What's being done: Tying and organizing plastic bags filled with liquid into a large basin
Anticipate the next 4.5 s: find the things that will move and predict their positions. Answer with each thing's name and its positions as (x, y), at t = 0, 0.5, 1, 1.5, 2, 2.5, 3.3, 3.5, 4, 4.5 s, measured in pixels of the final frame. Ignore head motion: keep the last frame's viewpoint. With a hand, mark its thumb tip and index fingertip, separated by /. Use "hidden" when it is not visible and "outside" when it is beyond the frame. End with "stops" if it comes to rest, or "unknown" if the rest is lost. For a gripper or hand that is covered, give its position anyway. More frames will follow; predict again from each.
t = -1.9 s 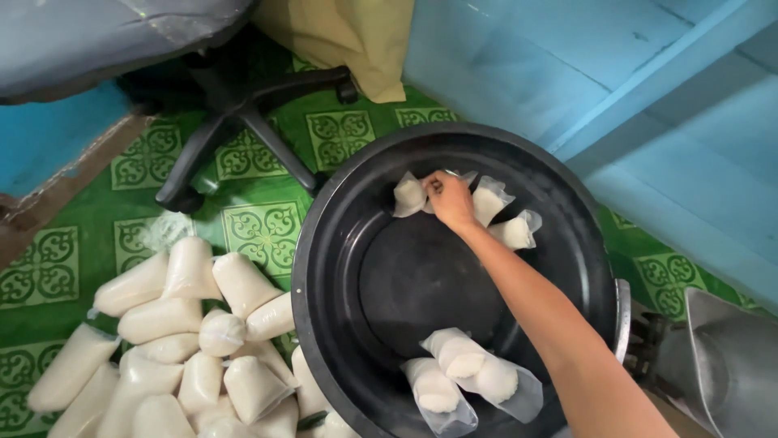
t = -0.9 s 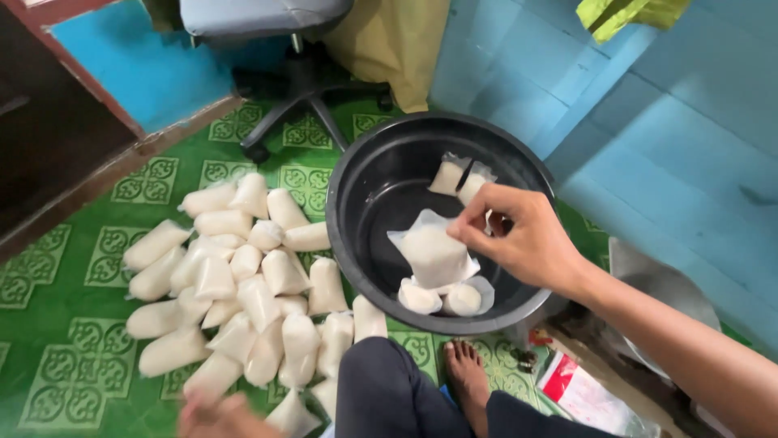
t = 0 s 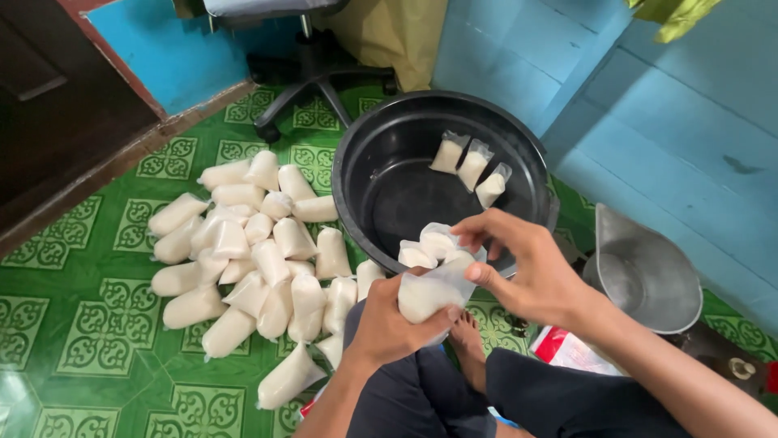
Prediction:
clear plastic bag with white filling: (432, 293) (432, 313) (432, 333) (429, 291) (418, 250) (439, 285) (427, 282) (429, 292) (425, 300) (428, 326)
left hand: (451, 316)/(443, 285) (460, 329)/(459, 311) (445, 348)/(439, 326) (450, 302)/(437, 283) (450, 264)/(418, 231) (448, 317)/(444, 272) (453, 295)/(439, 271) (451, 294)/(438, 283) (457, 299)/(439, 301) (446, 332)/(434, 314)
right hand: (460, 269)/(455, 236) (430, 275)/(463, 281) (422, 297)/(467, 295) (501, 232)/(449, 239) (438, 263)/(408, 260) (454, 269)/(430, 270) (463, 255)/(460, 252) (472, 238)/(468, 240) (418, 272)/(447, 270) (422, 294)/(457, 287)

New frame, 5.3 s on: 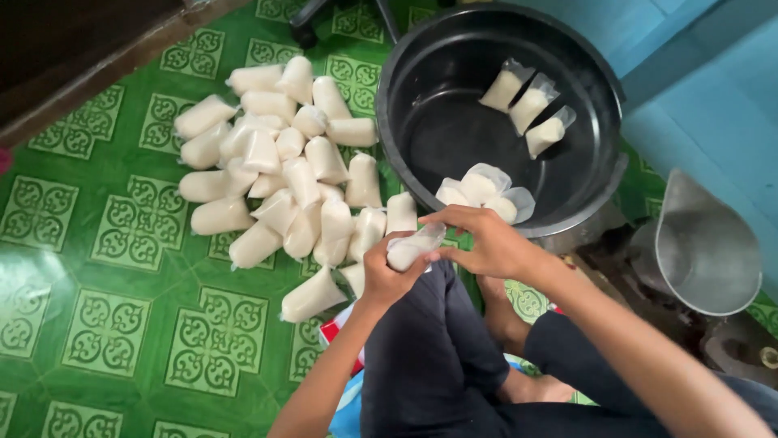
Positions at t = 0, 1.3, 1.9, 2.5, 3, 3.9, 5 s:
clear plastic bag with white filling: (412, 249) (424, 261) (421, 263) (414, 264) (419, 274) (429, 297) (433, 286)
left hand: (436, 253)/(416, 237) (402, 261)/(390, 250) (403, 257)/(392, 249) (392, 252)/(386, 248) (394, 252)/(396, 250) (404, 285)/(402, 286) (412, 292)/(409, 305)
right hand: (434, 256)/(427, 223) (423, 249)/(423, 247) (431, 257)/(439, 249) (423, 260)/(426, 260) (430, 274)/(440, 246) (443, 282)/(451, 273) (453, 289)/(463, 275)

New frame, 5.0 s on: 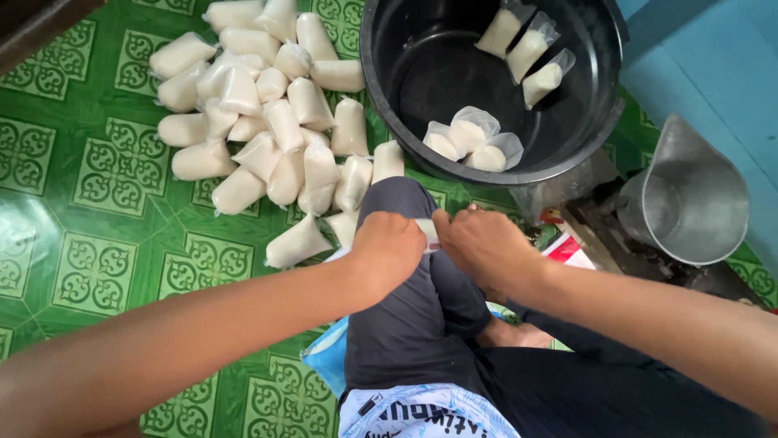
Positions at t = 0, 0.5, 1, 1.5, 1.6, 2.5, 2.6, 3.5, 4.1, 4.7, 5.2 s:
clear plastic bag with white filling: (427, 235) (430, 250) (436, 242) (439, 250) (439, 249) (426, 239) (426, 239) (429, 253) (435, 223) (589, 298) (511, 326)
left hand: (405, 241)/(402, 253) (405, 255)/(397, 256) (412, 253)/(402, 258) (434, 239)/(408, 267) (432, 239)/(409, 269) (416, 242)/(422, 264) (418, 245)/(422, 266) (412, 259)/(401, 277) (432, 209)/(426, 201) (539, 310)/(518, 337) (470, 306)/(461, 296)
right hand: (447, 238)/(458, 225) (451, 245)/(477, 253) (461, 257)/(476, 263) (460, 244)/(491, 258) (454, 245)/(487, 258) (443, 237)/(451, 261) (440, 241)/(449, 266) (442, 258)/(442, 274) (431, 225)/(434, 227) (524, 293)/(542, 315) (504, 255)/(511, 272)

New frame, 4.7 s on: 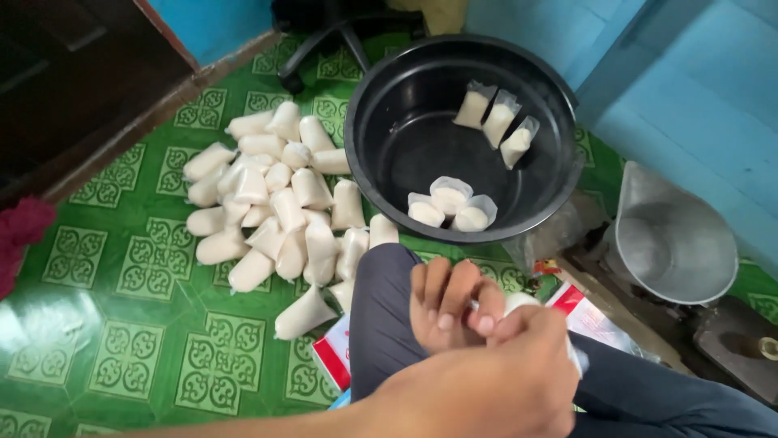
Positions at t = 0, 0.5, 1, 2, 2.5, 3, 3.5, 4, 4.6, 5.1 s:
clear plastic bag with white filling: (530, 314) (471, 346) (458, 330) (474, 297) (462, 269) (429, 233) (530, 302) (425, 245) (395, 250) (395, 253)
left hand: (498, 331)/(481, 357) (433, 331)/(424, 323) (437, 299)/(430, 296) (455, 300)/(441, 320) (441, 275)/(435, 304) (417, 226)/(416, 252) (465, 316)/(461, 304) (409, 251)/(397, 262) (389, 240)/(389, 256) (389, 250)/(393, 250)
right hand: (472, 314)/(482, 330) (462, 285)/(467, 299) (475, 288)/(491, 295) (489, 290)/(504, 304) (474, 277)/(477, 294) (433, 243)/(427, 253) (465, 271)/(454, 271) (438, 245)/(455, 248) (405, 240)/(417, 254) (402, 255)/(401, 251)

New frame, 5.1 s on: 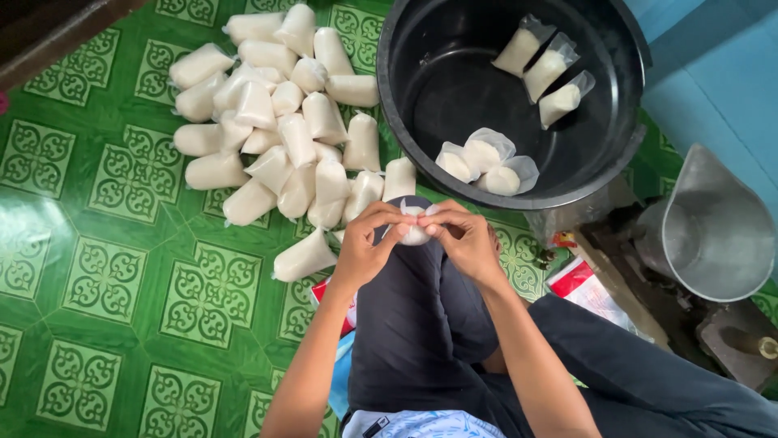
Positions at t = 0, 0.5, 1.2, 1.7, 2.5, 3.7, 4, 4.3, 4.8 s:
left hand: (409, 224)/(414, 225) (407, 220)/(405, 215) (408, 217)/(407, 213) (412, 209)/(406, 215) (403, 221)/(407, 212) (406, 226)/(412, 219) (408, 224)/(407, 222) (403, 223)/(399, 225) (385, 215)/(395, 218)
right hand: (420, 229)/(419, 224) (419, 213)/(423, 205) (419, 205)/(415, 207) (414, 203)/(418, 206) (413, 206)/(415, 205) (409, 222)/(415, 226) (408, 233)/(420, 239) (409, 229)/(416, 234) (414, 219)/(418, 219)

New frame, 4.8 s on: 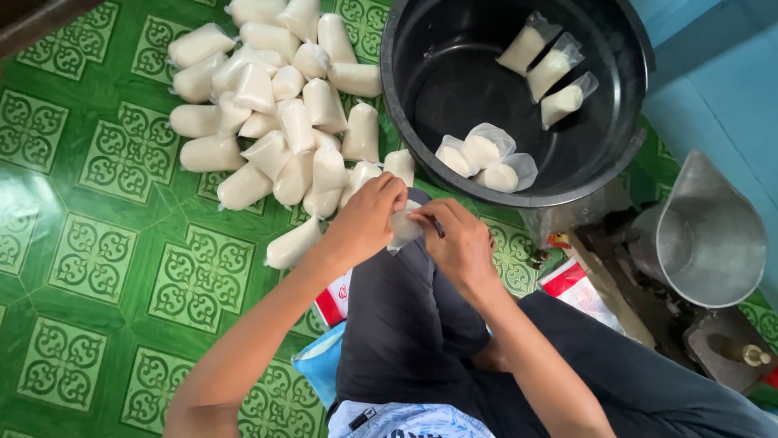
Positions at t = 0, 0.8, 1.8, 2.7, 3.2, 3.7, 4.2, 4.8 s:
clear plastic bag with white filling: (406, 226) (407, 227) (412, 228) (411, 231) (412, 230) (412, 232) (414, 251) (419, 229)
left hand: (385, 207)/(395, 211) (400, 214)/(400, 219) (413, 200)/(404, 214) (412, 230)/(416, 219) (395, 216)/(406, 231) (394, 220)/(404, 239) (407, 216)/(402, 230) (418, 227)/(413, 235)
right hand: (414, 212)/(418, 213) (413, 229)/(425, 233) (416, 227)/(426, 228) (415, 235)/(422, 226) (419, 221)/(422, 221) (423, 215)/(429, 223) (423, 230)/(429, 238) (433, 219)/(427, 230)

